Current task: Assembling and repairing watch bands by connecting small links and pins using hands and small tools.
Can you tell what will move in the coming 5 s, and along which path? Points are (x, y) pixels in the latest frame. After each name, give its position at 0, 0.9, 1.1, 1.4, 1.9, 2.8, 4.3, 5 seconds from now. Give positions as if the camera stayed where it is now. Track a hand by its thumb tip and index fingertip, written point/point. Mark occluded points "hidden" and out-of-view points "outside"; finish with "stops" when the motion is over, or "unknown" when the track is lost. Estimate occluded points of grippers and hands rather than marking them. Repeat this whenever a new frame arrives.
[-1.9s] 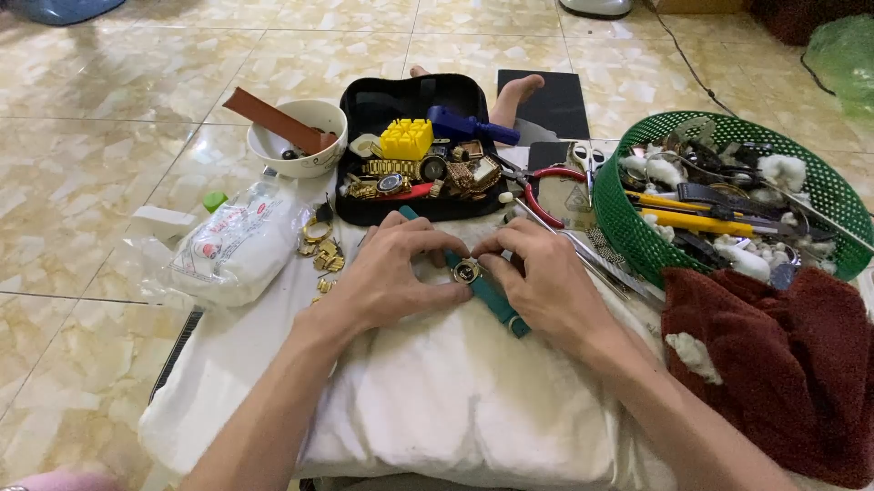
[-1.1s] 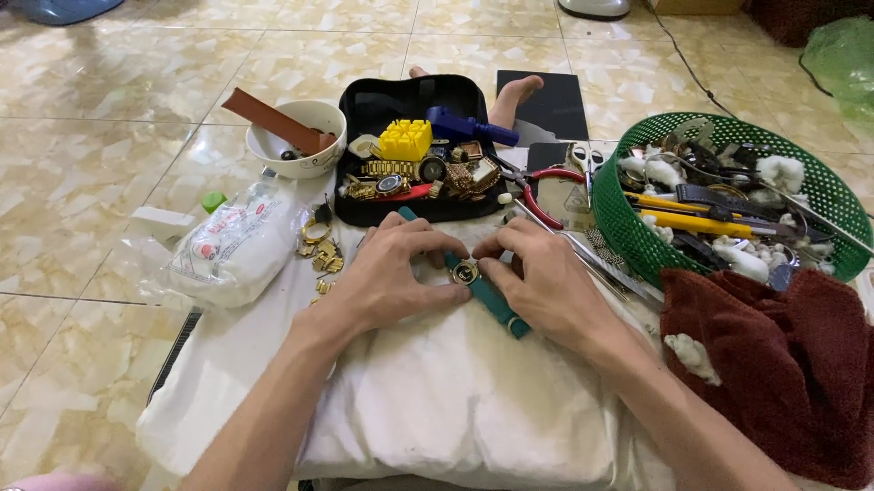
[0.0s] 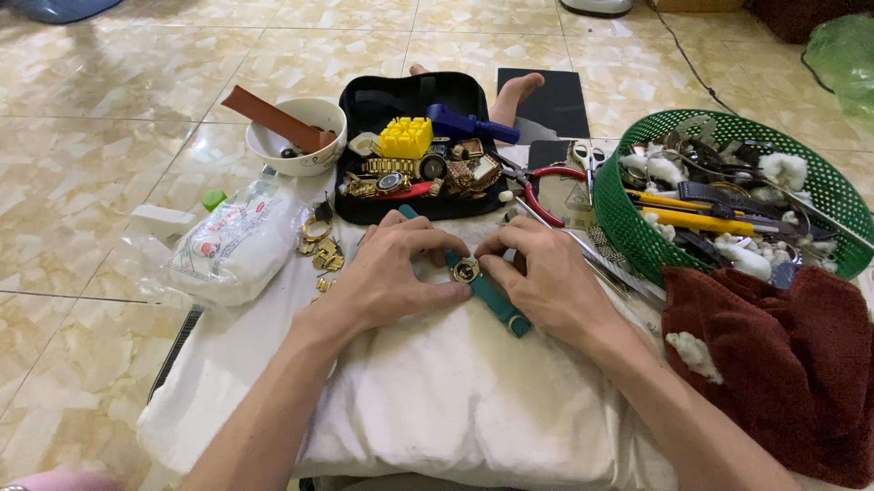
left hand: (467, 292)/(469, 254) (467, 293)/(467, 254) (466, 294)/(468, 254) (466, 291)/(467, 255) (465, 285)/(458, 251) stops
right hand: (487, 257)/(479, 257) (488, 262)/(475, 260) (490, 261)/(482, 256) (478, 278)/(480, 267) (466, 292)/(474, 261) (470, 283)/(472, 259) (465, 282)/(468, 259) (461, 284)/(474, 258)

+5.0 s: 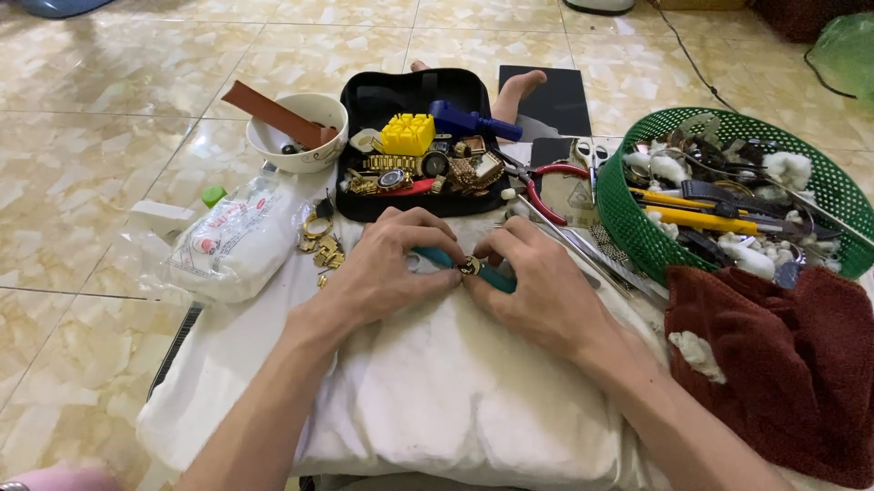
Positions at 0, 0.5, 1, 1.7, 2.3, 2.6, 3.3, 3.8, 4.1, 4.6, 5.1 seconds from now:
gold watch with teal strap: (470, 266) (470, 265) (468, 265) (469, 265) (464, 262) (453, 259) stops
small white plastic ring: (414, 261) (414, 261) (414, 261) (414, 261) (414, 261) (414, 261) (411, 260) (433, 253) (458, 243) stops
left hand: (462, 278)/(463, 264) (458, 274)/(463, 262) (461, 274)/(464, 261) (462, 275)/(465, 261) (462, 270)/(460, 246) (407, 257)/(427, 237) (419, 272)/(418, 253) (436, 248)/(444, 235) (448, 241)/(462, 233) (440, 242)/(452, 232) (439, 242)/(452, 235)
right hand: (463, 281)/(477, 256) (465, 278)/(473, 256) (468, 274)/(468, 255) (466, 277)/(470, 257) (468, 276)/(467, 258) (452, 271)/(460, 253) (458, 267)/(453, 236) (458, 257)/(452, 231) (461, 261)/(460, 241) (475, 251)/(463, 237) (463, 252)/(452, 237)

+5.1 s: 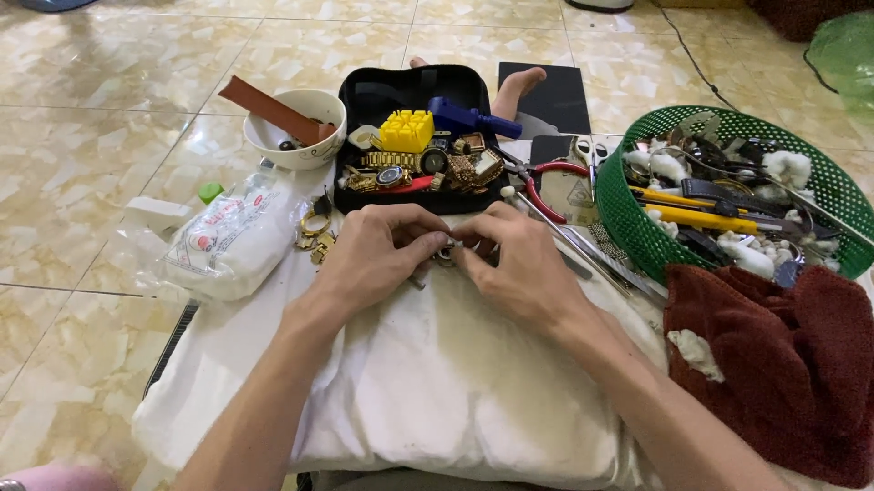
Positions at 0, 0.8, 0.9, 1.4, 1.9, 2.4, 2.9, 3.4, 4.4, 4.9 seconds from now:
left hand: (437, 239)/(451, 233) (429, 237)/(449, 232) (427, 242)/(451, 233) (435, 252)/(447, 236) (427, 237)/(441, 226) (437, 262)/(438, 241) (447, 266)/(441, 244) (451, 257)/(446, 238) (447, 253)/(451, 233) (444, 251)/(446, 248)
right hand: (461, 250)/(450, 234) (459, 247)/(448, 241) (458, 246)/(451, 241) (459, 245)/(456, 239) (468, 241)/(458, 231) (463, 230)/(451, 221) (464, 243)/(461, 232) (460, 259)/(457, 252) (465, 248)/(463, 239) (465, 251)/(461, 246)

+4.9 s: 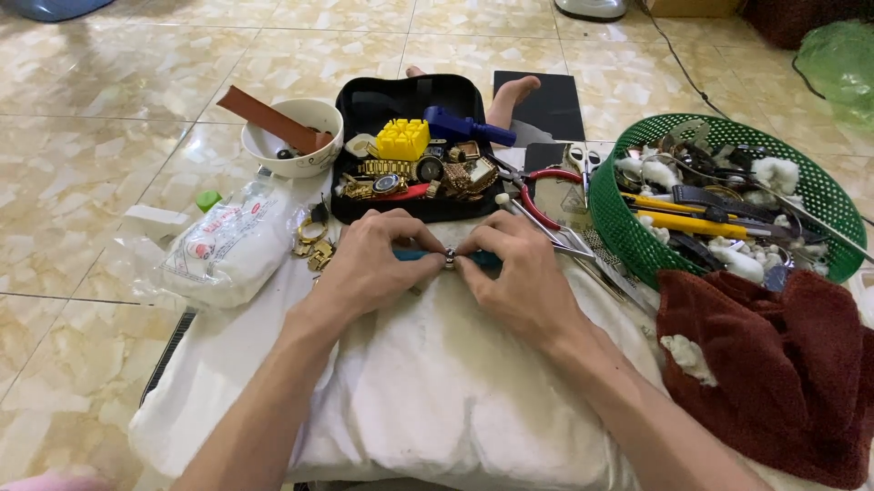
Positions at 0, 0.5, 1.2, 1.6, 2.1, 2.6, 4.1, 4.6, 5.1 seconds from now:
left hand: (440, 258)/(442, 255) (442, 256)/(444, 253) (380, 190)/(400, 182) (353, 181)/(364, 176) (445, 264)/(450, 238) (451, 262)/(454, 252) stops
right hand: (461, 257)/(457, 253) (456, 257)/(460, 254) (445, 282)/(438, 251) (447, 279)/(438, 249) (458, 264)/(447, 237) (464, 254)/(449, 230) (462, 247)/(452, 248) (463, 244)/(453, 246) (486, 242)/(487, 232)

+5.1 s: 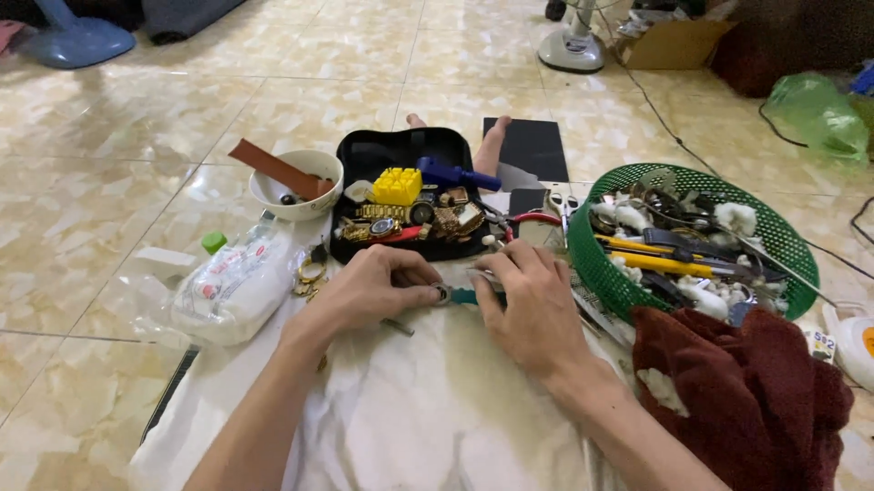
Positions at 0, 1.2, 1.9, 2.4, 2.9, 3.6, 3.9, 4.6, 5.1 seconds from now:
round metal watch case back: hidden hidden hidden hidden (484, 275) (450, 265) (455, 264) (441, 265) (440, 266)
left hand: (439, 299)/(442, 288) (443, 285)/(444, 280) (443, 283)/(449, 277) (443, 280)/(447, 276) (438, 284)/(450, 274) (436, 303)/(439, 277) stops
right hand: (475, 279)/(475, 269) (560, 204)/(597, 207) (558, 205)/(608, 211) (574, 200)/(600, 205) (485, 267)/(494, 249) (460, 264)/(454, 249) (458, 267)/(459, 252) (449, 267)/(444, 253) (442, 268)/(436, 263)

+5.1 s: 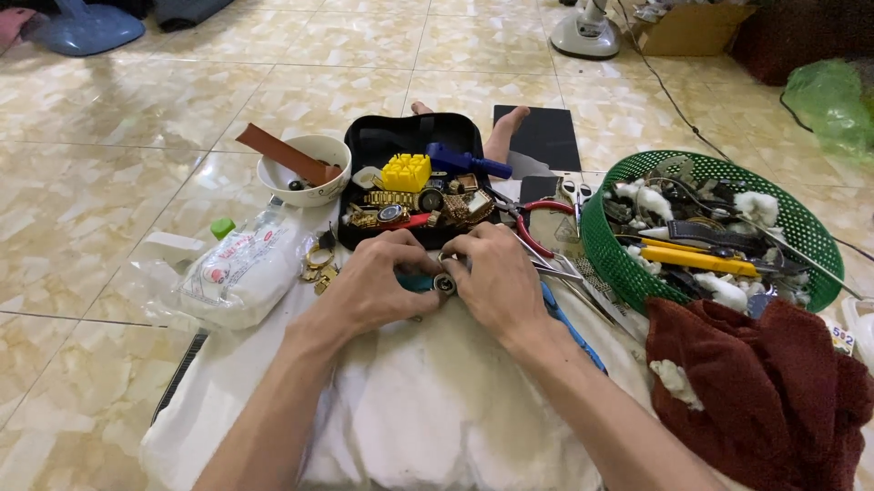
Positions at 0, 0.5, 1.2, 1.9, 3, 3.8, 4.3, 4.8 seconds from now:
gold watch with teal strap: (444, 284) (445, 287) (447, 285) (443, 283) (445, 285) (443, 277) (442, 277) (445, 265)
round metal watch case back: (449, 258) (446, 261) (453, 270) (443, 282) (445, 282) (443, 275) (442, 276) (445, 265)
left hand: (447, 295)/(438, 278) (440, 296)/(438, 279) (444, 301)/(442, 276) (447, 298)/(447, 275) (445, 281)/(449, 277) (442, 288)/(438, 282) (441, 288)/(433, 287) (437, 258)/(440, 284)
right hand: (451, 259)/(445, 254) (449, 266)/(444, 251) (461, 268)/(449, 256) (450, 284)/(441, 267) (452, 288)/(445, 273) (455, 281)/(448, 277) (451, 279)/(446, 281) (470, 275)/(461, 239)

